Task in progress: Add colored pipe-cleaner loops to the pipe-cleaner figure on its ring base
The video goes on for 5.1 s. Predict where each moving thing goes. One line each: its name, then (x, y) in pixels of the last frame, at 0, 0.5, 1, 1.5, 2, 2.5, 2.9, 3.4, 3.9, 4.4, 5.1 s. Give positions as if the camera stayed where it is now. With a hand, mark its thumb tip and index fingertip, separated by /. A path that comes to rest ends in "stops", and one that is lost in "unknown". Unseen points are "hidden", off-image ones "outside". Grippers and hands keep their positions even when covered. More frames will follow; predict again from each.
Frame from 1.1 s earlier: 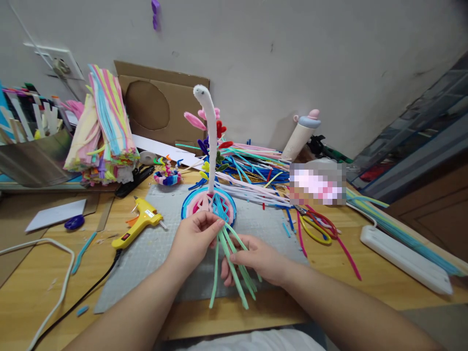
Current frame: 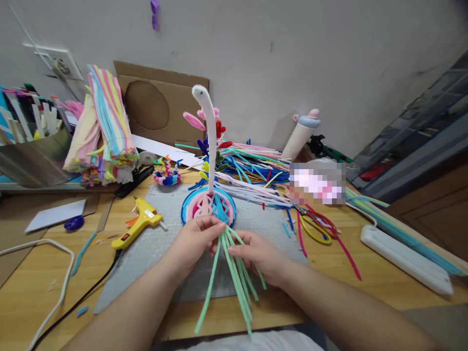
left hand: (228, 224)/(225, 232) (231, 228)/(227, 232) (231, 227)/(228, 227) (236, 232)/(231, 234) (233, 229)/(230, 230) (234, 230)/(231, 233) (231, 226)/(226, 230) (231, 225)/(227, 230) (229, 224)/(225, 228) (232, 227)/(228, 231) (229, 224)/(230, 221)
right hand: (227, 251)/(220, 248) (227, 248)/(220, 249) (227, 246)/(218, 250) (231, 236)/(230, 240) (230, 240)/(225, 254) (234, 233)/(232, 240) (233, 238)/(230, 240) (233, 242)/(228, 240) (233, 239)/(230, 239) (234, 241)/(231, 237) (235, 235)/(230, 240)

